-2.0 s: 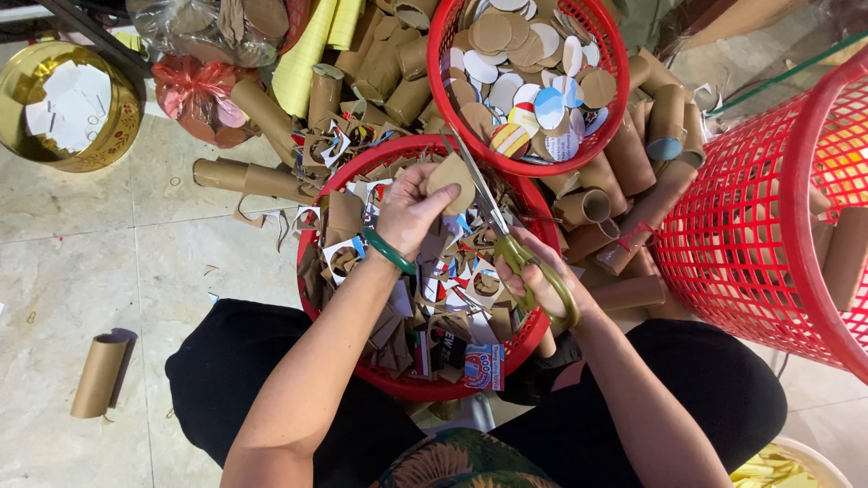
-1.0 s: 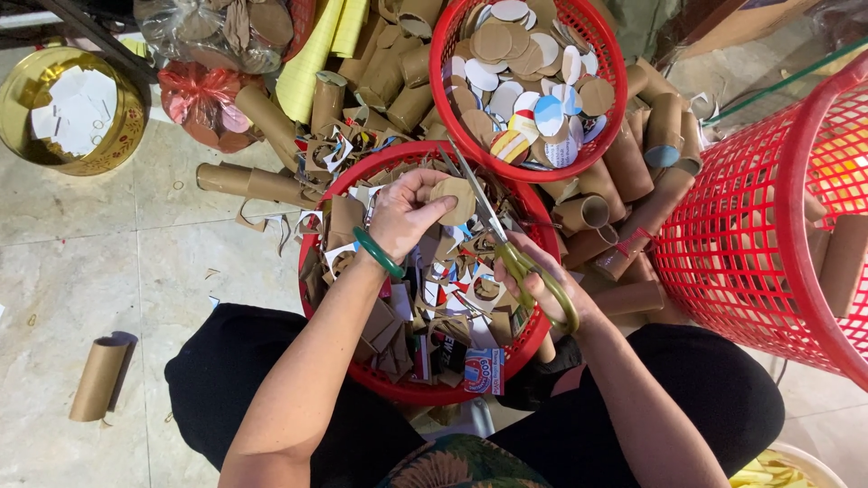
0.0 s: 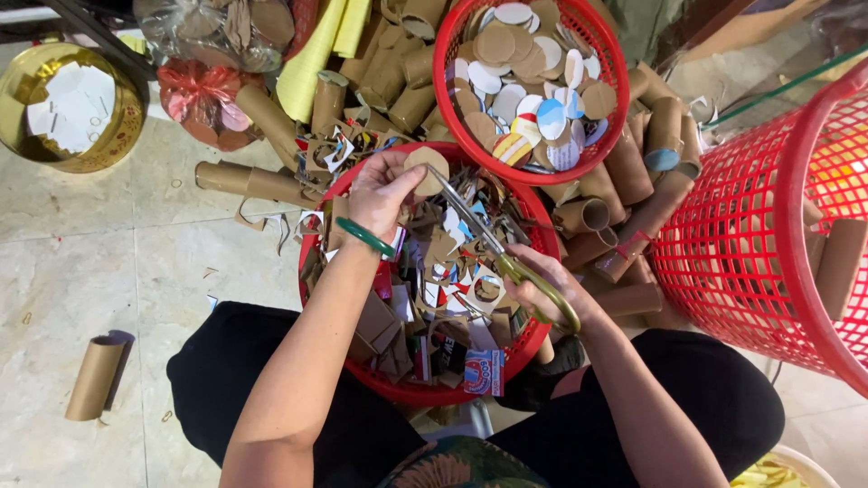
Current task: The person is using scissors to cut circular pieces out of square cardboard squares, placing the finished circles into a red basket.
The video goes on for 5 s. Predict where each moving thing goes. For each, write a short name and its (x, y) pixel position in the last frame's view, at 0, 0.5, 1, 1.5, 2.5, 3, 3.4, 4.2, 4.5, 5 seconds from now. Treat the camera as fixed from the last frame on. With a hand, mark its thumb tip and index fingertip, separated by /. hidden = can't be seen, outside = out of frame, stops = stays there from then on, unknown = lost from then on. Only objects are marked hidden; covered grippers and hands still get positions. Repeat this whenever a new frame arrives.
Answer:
large scissors with olive-gold handles: (499, 252) (544, 197) (523, 226) (532, 218) (507, 227) (492, 236) (495, 241) (504, 239) (498, 242) (496, 238)
brown cardboard disc: (426, 172) (455, 128) (487, 81) stops
brown cardboard piece: hidden hidden hidden hidden (420, 187) (445, 187) (449, 191) (435, 193) (440, 202) (444, 188)
left hand: (415, 170)/(406, 164) (429, 229)/(427, 214) (406, 237)/(420, 211) (441, 244)/(437, 208) (417, 180)/(408, 170) (442, 182)/(438, 168) (447, 184)/(442, 170) (438, 191)/(434, 164) (447, 200)/(437, 175) (451, 196)/(450, 179)
right hand: (518, 289)/(494, 256) (575, 200)/(525, 201) (535, 237)/(508, 229) (539, 230)/(518, 223) (516, 251)/(498, 225) (510, 282)/(496, 227) (507, 287)/(497, 223) (533, 280)/(505, 220) (524, 290)/(498, 227) (510, 286)/(495, 225)

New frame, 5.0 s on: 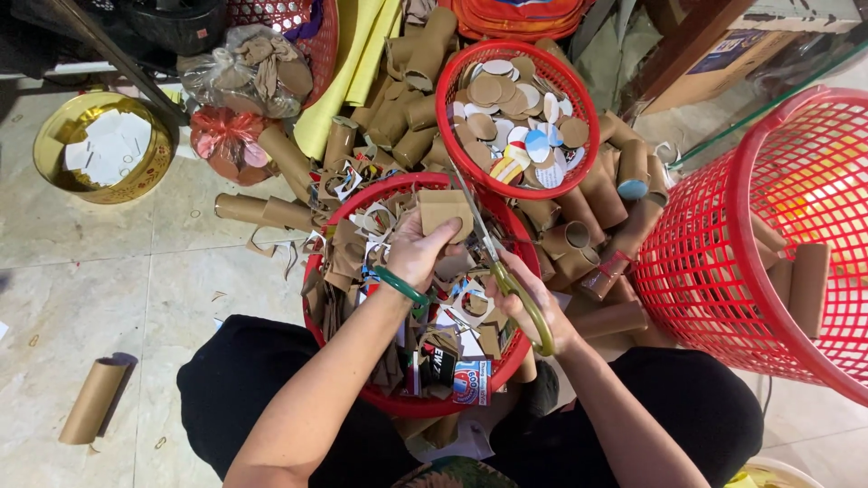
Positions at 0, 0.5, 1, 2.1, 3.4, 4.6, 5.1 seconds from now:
brown cardboard piece: (446, 216) (443, 204) (442, 203) (446, 215) (445, 217) (446, 223) (430, 206)
left hand: (453, 223)/(452, 208) (446, 218)/(442, 200) (438, 211)/(433, 194) (443, 210)/(442, 201) (451, 221)/(451, 208) (450, 228)/(451, 208) (428, 211)/(429, 197)
right hand: (510, 302)/(494, 249) (522, 293)/(496, 254) (521, 294)/(481, 256) (523, 295)/(479, 256) (525, 288)/(494, 245) stops

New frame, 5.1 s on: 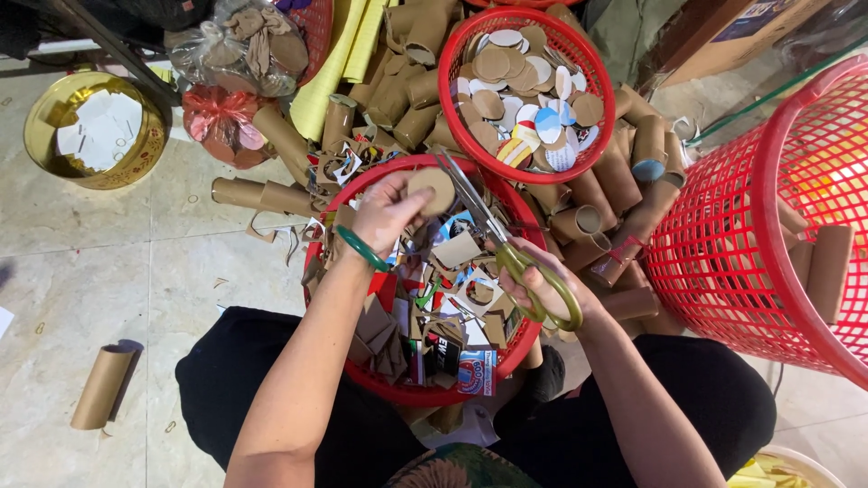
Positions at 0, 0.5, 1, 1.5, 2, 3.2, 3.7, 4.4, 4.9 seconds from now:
large scissors with olive-gold handles: (503, 244) (521, 215) (531, 222) (500, 240) (498, 239) (500, 245) (499, 245) (492, 244) (489, 246)
brown cardboard piece: (430, 191) (473, 120) (482, 133) (482, 133) (482, 133) hidden hidden hidden hidden
off-white cardboard piece: (456, 249) (456, 249) (459, 196) (455, 195) (447, 190) (431, 196) (431, 198) (429, 203) (421, 201)
left hand: (428, 197)/(429, 182) (457, 207)/(456, 202) (441, 200)/(437, 198) (449, 199)/(437, 182) (442, 194)/(429, 179) (427, 193)/(421, 167) (426, 192)/(415, 173) (427, 194)/(423, 176) (421, 183)/(408, 168)
right hand: (530, 272)/(485, 247) (533, 235)/(508, 223) (554, 226)/(517, 227) (515, 275)/(500, 230) (511, 271)/(485, 238) (527, 279)/(486, 241) (523, 281)/(484, 243) (520, 276)/(494, 238) (507, 284)/(481, 261)

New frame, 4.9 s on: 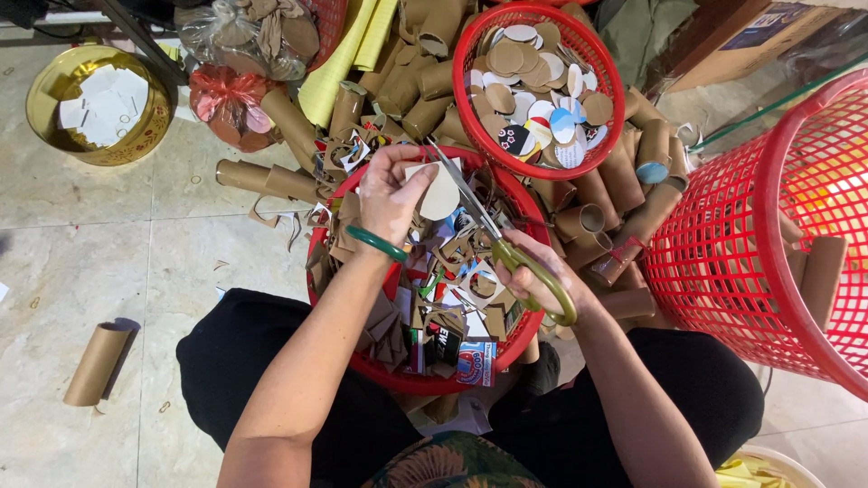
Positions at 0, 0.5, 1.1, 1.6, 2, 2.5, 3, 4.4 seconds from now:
off-white cardboard piece: (434, 190) (447, 189) (449, 186) (453, 190) (452, 191) (446, 191) (445, 193) (414, 161)
left hand: (432, 172)/(420, 157) (454, 194)/(447, 174) (454, 196)/(446, 170) (453, 195)/(445, 172) (447, 191)/(439, 173) (440, 183)/(432, 172) (440, 184)/(429, 171) (394, 156)/(384, 157)
right hand: (517, 277)/(489, 254) (518, 270)/(490, 229) (524, 267)/(484, 234) (531, 265)/(489, 233) (537, 268)/(495, 232) (534, 271)/(495, 241) (528, 272)/(491, 239) (514, 271)/(514, 230)

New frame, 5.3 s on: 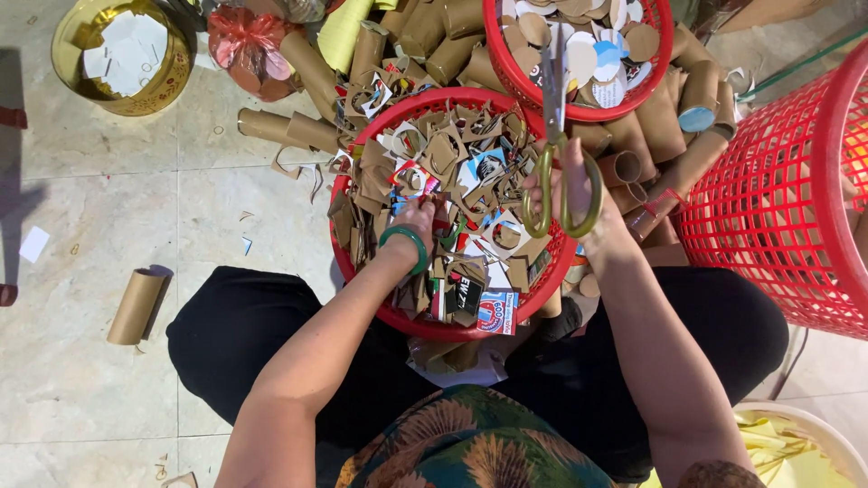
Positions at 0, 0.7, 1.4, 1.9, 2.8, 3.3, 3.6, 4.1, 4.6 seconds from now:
large scissors with olive-gold handles: (556, 140) (525, 191) (524, 194) (526, 194) (527, 199) (525, 199) (525, 200) (520, 200) (510, 199)
left hand: (426, 244)/(424, 204) (453, 154)/(448, 133) (461, 144)/(457, 131) (464, 146)/(462, 128) (456, 137)/(450, 119) (457, 132)/(441, 120) (467, 140)/(457, 131) (456, 128)/(446, 121) (471, 147)/(466, 137)
right hand: (575, 139)/(538, 150) (534, 214)/(517, 185) (537, 223)/(509, 196) (551, 225)/(509, 190) (550, 234)/(517, 196) (551, 233)/(514, 203) (552, 233)/(519, 196) (541, 234)/(505, 206) (531, 235)/(510, 192)

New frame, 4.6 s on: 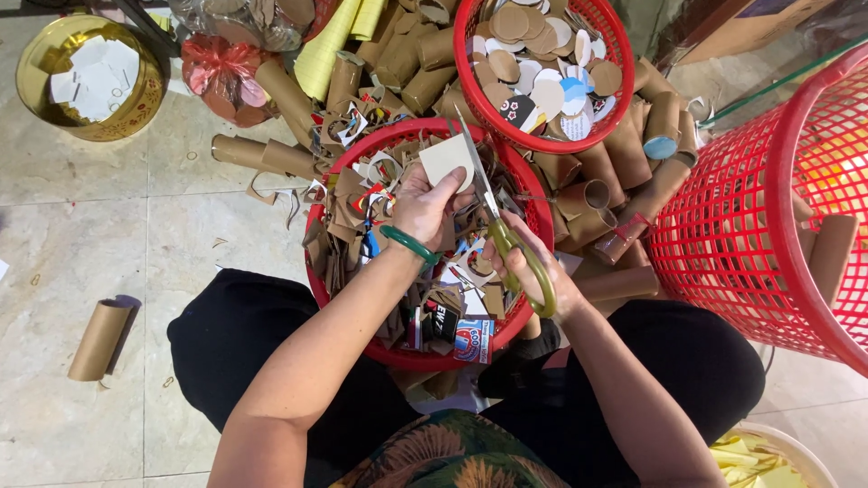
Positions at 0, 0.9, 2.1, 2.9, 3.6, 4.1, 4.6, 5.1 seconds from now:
large scissors with olive-gold handles: (496, 221) (504, 221) (511, 220) (513, 217) (510, 218) (512, 222) (509, 227) (550, 183)
off-white cardboard piece: (448, 163) (455, 166) (460, 159) (459, 160) (461, 173) (447, 168) (431, 140) (522, 103)
left hand: (458, 172)/(453, 162) (464, 173)/(464, 159) (459, 174)/(456, 153) (452, 170)/(446, 148) (450, 174)/(447, 159) (434, 158)/(429, 150) (416, 140)/(407, 135) (439, 258)/(444, 207)
right hand: (517, 256)/(497, 214) (529, 252)/(490, 217) (534, 250)/(491, 216) (539, 246)/(497, 213) (539, 251)/(497, 212) (538, 251)/(497, 226) (516, 255)/(495, 229) (573, 186)/(532, 197)

